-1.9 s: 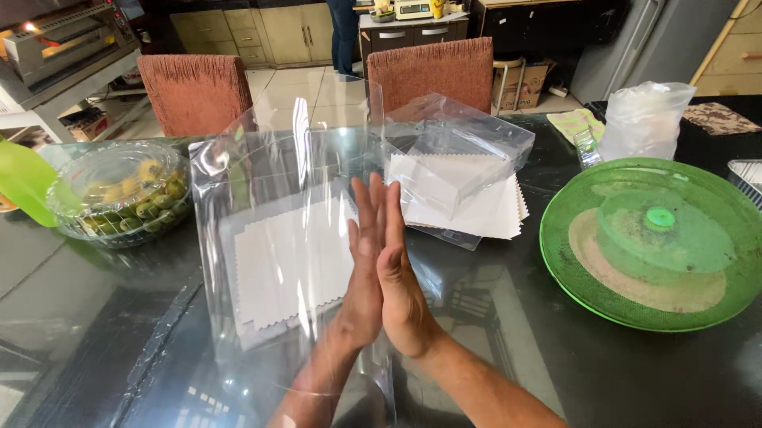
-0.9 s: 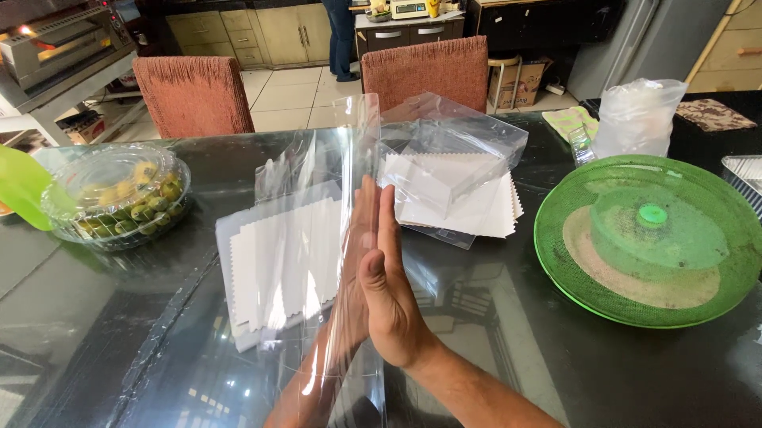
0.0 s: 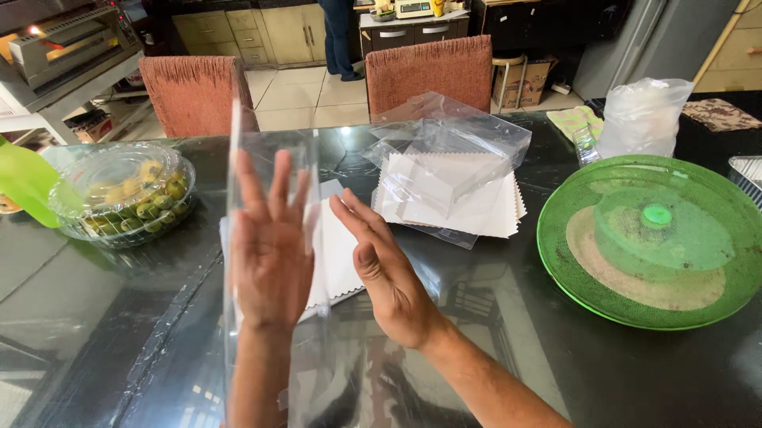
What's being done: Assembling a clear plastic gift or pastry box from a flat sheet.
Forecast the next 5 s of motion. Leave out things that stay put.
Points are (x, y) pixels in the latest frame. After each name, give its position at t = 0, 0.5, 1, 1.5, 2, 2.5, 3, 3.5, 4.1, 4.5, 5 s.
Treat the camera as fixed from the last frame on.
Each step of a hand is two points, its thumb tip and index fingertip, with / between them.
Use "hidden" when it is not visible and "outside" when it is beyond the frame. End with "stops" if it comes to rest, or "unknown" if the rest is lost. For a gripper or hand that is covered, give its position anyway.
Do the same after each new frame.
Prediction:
clear plastic folding box blank: (276, 262) (255, 249) (259, 251) (259, 264) (279, 253) (316, 300) (326, 306) (359, 319) (366, 323) (359, 328) (359, 328)
left hand: (236, 210)/(246, 153) (176, 212)/(185, 150) (182, 211)/(187, 149) (212, 242)/(219, 165) (188, 206)/(216, 163) (365, 252)/(341, 187) (373, 267)/(385, 224) (392, 272)/(404, 233) (396, 296)/(423, 276) (385, 294)/(431, 279) (391, 293)/(424, 275)
right hand: (362, 248)/(334, 202) (357, 247)/(326, 216) (348, 252)/(329, 219) (346, 260)/(341, 214) (404, 236)/(412, 203) (399, 257)/(423, 196) (400, 287)/(374, 216) (421, 268)/(371, 234) (413, 309)/(356, 265) (410, 291)/(356, 267) (406, 286)/(358, 259)

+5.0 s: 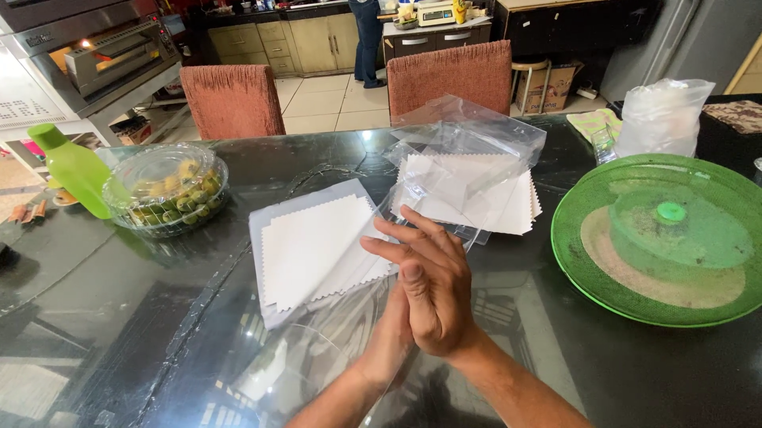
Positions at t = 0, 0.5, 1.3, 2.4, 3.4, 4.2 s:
clear plastic folding box blank: (369, 309) (379, 300) (386, 300) (395, 296) (368, 290) (370, 224)
left hand: (401, 281)/(433, 266) (386, 262)/(418, 245) (374, 266)/(394, 264) (349, 279)/(346, 277) (337, 261)/(333, 261) (271, 210)/(298, 211)
right hand: (411, 262)/(368, 242) (398, 262)/(370, 240) (337, 365)/(317, 257) (357, 309)/(373, 263) (412, 255)/(406, 245) (573, 177)/(599, 144)

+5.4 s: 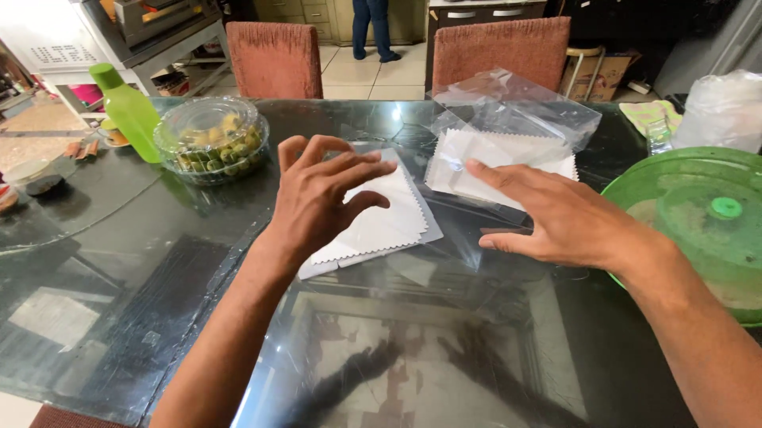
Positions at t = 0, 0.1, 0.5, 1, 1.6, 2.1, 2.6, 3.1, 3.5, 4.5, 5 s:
clear plastic folding box blank: (423, 220) (425, 221) (422, 243) (423, 257) (435, 255) (449, 246) (456, 247) (466, 169) (494, 190) (486, 235) (514, 269)
left hand: (392, 203)/(397, 157) (390, 204)/(388, 176) (412, 219)/(404, 205) (422, 229)/(415, 209) (433, 219)/(431, 198) (421, 206)/(424, 191) (436, 207)/(437, 187) (364, 159)/(365, 141) (414, 210)/(410, 176) (388, 200)/(373, 151) (406, 215)/(413, 160)
right hand: (484, 248)/(467, 153) (487, 243)/(466, 163) (447, 223)/(444, 189) (444, 216)/(445, 206) (462, 216)/(462, 199) (491, 214)/(493, 194) (509, 203)/(511, 183) (528, 252)/(577, 156) (573, 201)/(574, 152) (598, 224)/(607, 149) (700, 223)/(621, 174)

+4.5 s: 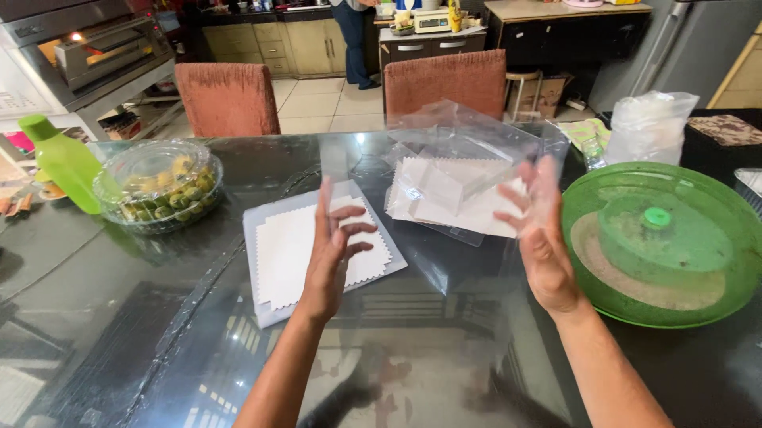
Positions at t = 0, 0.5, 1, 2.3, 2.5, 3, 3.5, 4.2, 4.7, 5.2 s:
clear plastic folding box blank: (435, 256) (462, 288) (446, 298) (454, 316) (453, 317) (455, 318) (451, 315) (482, 290) (453, 427) outside
left hand: (335, 231)/(320, 182) (353, 245)/(360, 188) (368, 263)/(350, 185) (355, 268)/(354, 274) (359, 263)/(373, 262) (359, 261)/(373, 260) (358, 260)/(376, 261) (364, 288)/(370, 277) outside outside
right hand: (531, 236)/(534, 164) (611, 229)/(546, 187) (623, 232)/(567, 272) (600, 228)/(564, 279) (611, 229)/(563, 270) (605, 225)/(558, 266) (601, 226)/(554, 263) (629, 269)/(617, 260) outside outside

